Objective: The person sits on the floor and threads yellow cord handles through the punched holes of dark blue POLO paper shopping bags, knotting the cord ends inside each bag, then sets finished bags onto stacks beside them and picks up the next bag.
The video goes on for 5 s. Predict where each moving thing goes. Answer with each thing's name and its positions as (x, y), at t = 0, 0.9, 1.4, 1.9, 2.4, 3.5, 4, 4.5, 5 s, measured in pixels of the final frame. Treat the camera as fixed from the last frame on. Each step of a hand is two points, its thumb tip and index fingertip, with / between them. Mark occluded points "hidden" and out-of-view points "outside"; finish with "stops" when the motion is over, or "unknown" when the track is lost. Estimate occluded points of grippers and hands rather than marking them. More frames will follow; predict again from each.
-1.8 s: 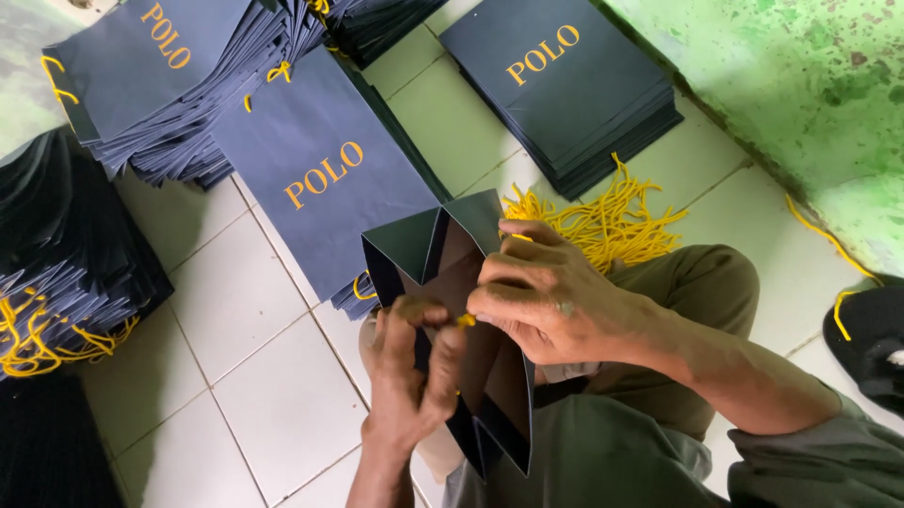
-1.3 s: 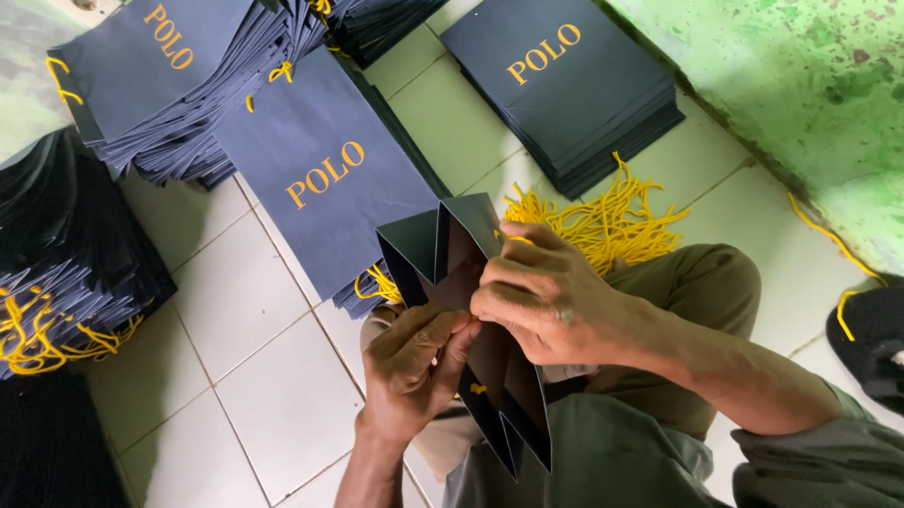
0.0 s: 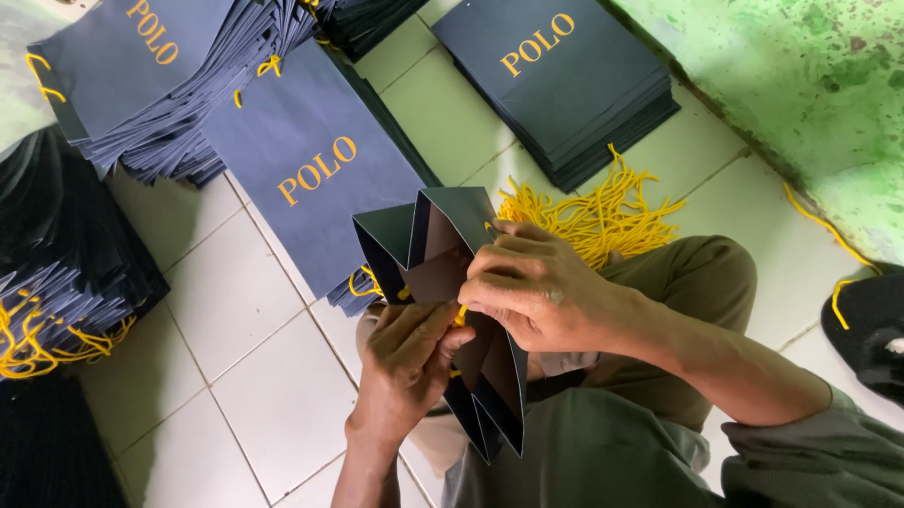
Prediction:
dark blue POLO paper bag: (445, 296) (438, 292) (433, 277) (433, 278) (434, 279) (438, 264) (438, 258) (439, 272) (418, 290)
yellow cord handle: (460, 315) (480, 261) (523, 257) (477, 282) (480, 268) (487, 262) (497, 262) (483, 259) (470, 281)
left hand: (473, 334)/(459, 304) (426, 340)/(425, 373) (398, 353)/(392, 324) (432, 374)/(428, 333) (444, 388)/(447, 361) (461, 390)/(463, 365) (465, 392)/(466, 363) (443, 376)/(442, 357) (437, 420)/(443, 397)
right hand: (474, 295)/(470, 300) (543, 251)/(534, 244) (660, 263)/(657, 256) (543, 386)/(528, 376) (475, 357)/(479, 350) (474, 352)/(472, 347) (484, 349)/(483, 344) (499, 338)/(491, 336) (469, 369)/(458, 361)

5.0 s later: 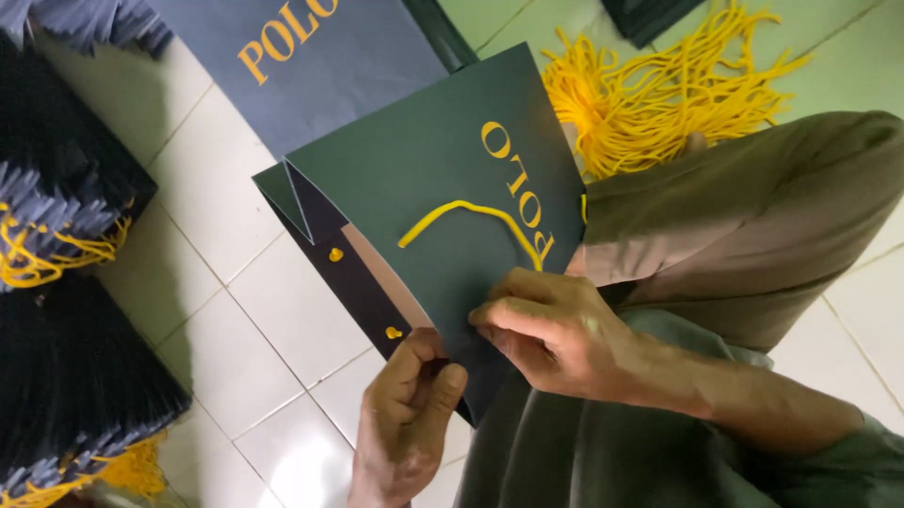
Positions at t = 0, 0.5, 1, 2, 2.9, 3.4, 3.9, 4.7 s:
dark blue POLO paper bag: (431, 219) (424, 215) (428, 209) (431, 191) (438, 199) (445, 203) stops
yellow cord handle: (497, 214) (492, 222) (502, 207) (518, 197) (524, 205) (510, 205) (515, 212) (530, 212)
left hand: (457, 377)/(463, 349) (483, 378)/(483, 354) (484, 375)/(486, 362) (484, 367)/(489, 343) (488, 366)/(496, 339) (482, 350)/(490, 341) (489, 346)/(490, 358) (500, 344)/(507, 341)
right hand: (494, 329)/(479, 326) (492, 336)/(481, 331) (511, 337)/(497, 323) (498, 318)/(484, 306) (500, 333)/(500, 345) (509, 327)/(492, 331) (512, 320)/(513, 323) (520, 330)/(522, 329)

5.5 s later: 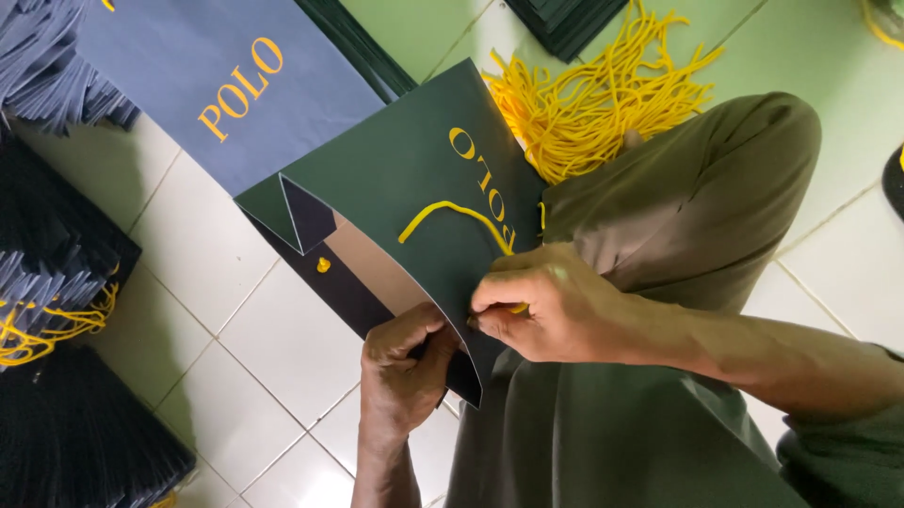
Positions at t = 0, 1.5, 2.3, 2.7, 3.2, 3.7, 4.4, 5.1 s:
dark blue POLO paper bag: (403, 219) (402, 223) (411, 215) (401, 211) (407, 213) (438, 203) (454, 197) (446, 199)
yellow cord handle: (477, 216) (500, 198) (514, 182) (484, 204) (494, 202) (552, 167) (534, 149) (524, 157)
left hand: (463, 328)/(468, 336) (471, 319)/(479, 321) (474, 316)/(484, 313) (471, 324)/(477, 314) (487, 317)/(492, 314) (501, 294)/(507, 282) (505, 276)/(513, 257) (493, 258)/(482, 255)
right hand: (487, 317)/(487, 310) (486, 349)/(477, 350) (502, 307)/(494, 303) (508, 297)/(499, 302) (533, 292)/(517, 286) (560, 251)/(529, 245) (526, 273)/(514, 261) (510, 266)/(510, 246)

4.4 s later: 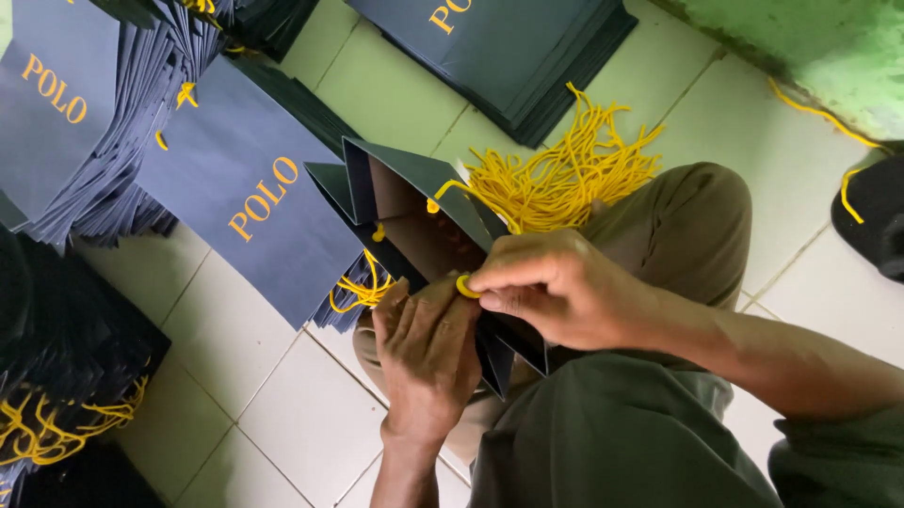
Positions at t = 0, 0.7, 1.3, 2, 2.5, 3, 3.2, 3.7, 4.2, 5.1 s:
dark blue POLO paper bag: (424, 247) (416, 248) (407, 257) (401, 261) (401, 262) (391, 265) (395, 264) (404, 279) (393, 262) (398, 259)
yellow cord handle: (483, 205) (473, 210) (458, 209) (450, 218) (449, 213) (443, 214) (449, 218) (454, 234) (428, 227) (479, 201)
left hand: (476, 310)/(477, 292) (461, 293)/(450, 291) (449, 290)/(430, 287) (462, 308)/(451, 307) (424, 314)/(414, 317) (467, 327)/(455, 313) (456, 335)/(446, 321) (441, 336)/(439, 341) (499, 375)/(437, 306) (354, 303)/(357, 271)
right hand: (488, 303)/(475, 293) (472, 297)/(467, 279) (473, 290)/(465, 288) (461, 309)/(471, 297) (465, 312)/(473, 318) (469, 309)/(471, 321) (470, 316)/(470, 320) (473, 329)/(492, 331) (480, 307)/(459, 281) (514, 212)/(497, 209)

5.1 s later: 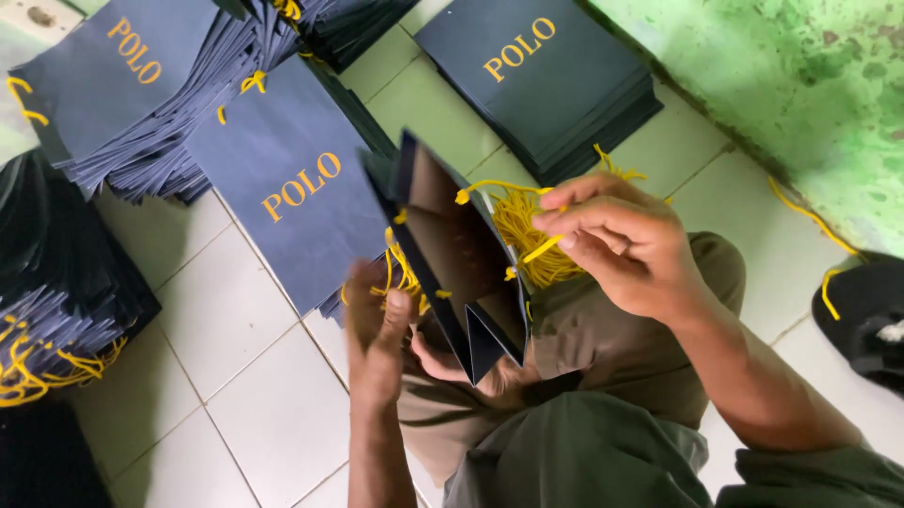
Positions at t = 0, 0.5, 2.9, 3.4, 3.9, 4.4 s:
dark blue POLO paper bag: (452, 261) (459, 259) (613, 269) (608, 285) (600, 244) (612, 239)
yellow cord handle: (537, 226) (508, 237) (798, 390) (696, 327) (596, 275) (663, 277)
left hand: (400, 293)/(398, 270) (473, 329)/(447, 281) (495, 270)/(494, 257) (499, 303)/(511, 283) (656, 416)/(652, 342) (730, 416)/(729, 401)
right hand: (565, 241)/(553, 235) (519, 259)/(506, 238) (881, 483)/(894, 502) (796, 348)/(816, 275) (662, 309)/(633, 240) (683, 304)/(707, 171)

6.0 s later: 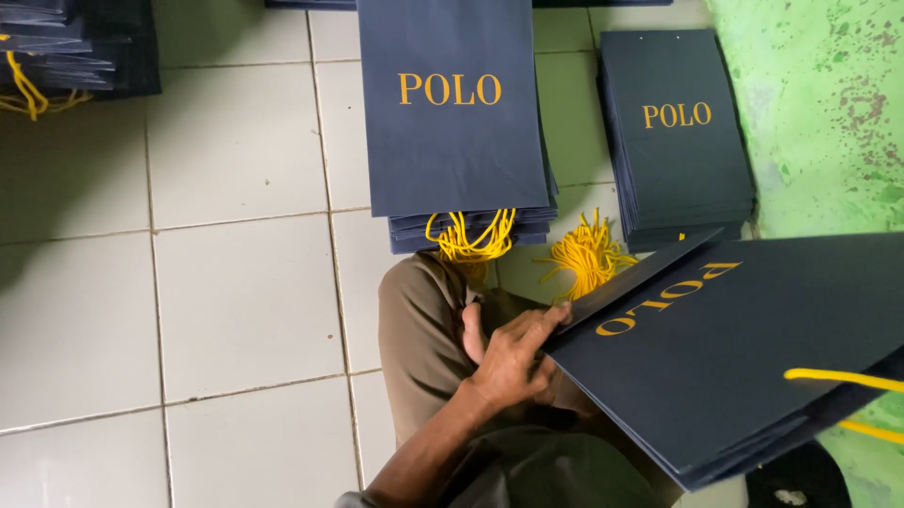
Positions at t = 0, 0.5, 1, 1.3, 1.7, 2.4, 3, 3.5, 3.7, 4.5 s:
dark blue POLO paper bag: (727, 339) (652, 269) (458, 60) (431, 48) (429, 42) (432, 50) stops
yellow cord handle: (855, 381) (765, 270) (504, 35) outside outside outside stops
dark blue POLO paper bag: (677, 120) (677, 120) (677, 120) (677, 120) (677, 120) (677, 120) (677, 120) (639, 109) (645, 111) (586, 128)
left hand: (562, 343)/(569, 306) (510, 325)/(503, 295) (380, 119)/(370, 115) (361, 107)/(343, 100) (361, 111)/(324, 101) (417, 166)/(356, 107) (437, 241)/(423, 197) (505, 309)/(507, 295) (510, 304)/(507, 295) (543, 221)/(538, 214)

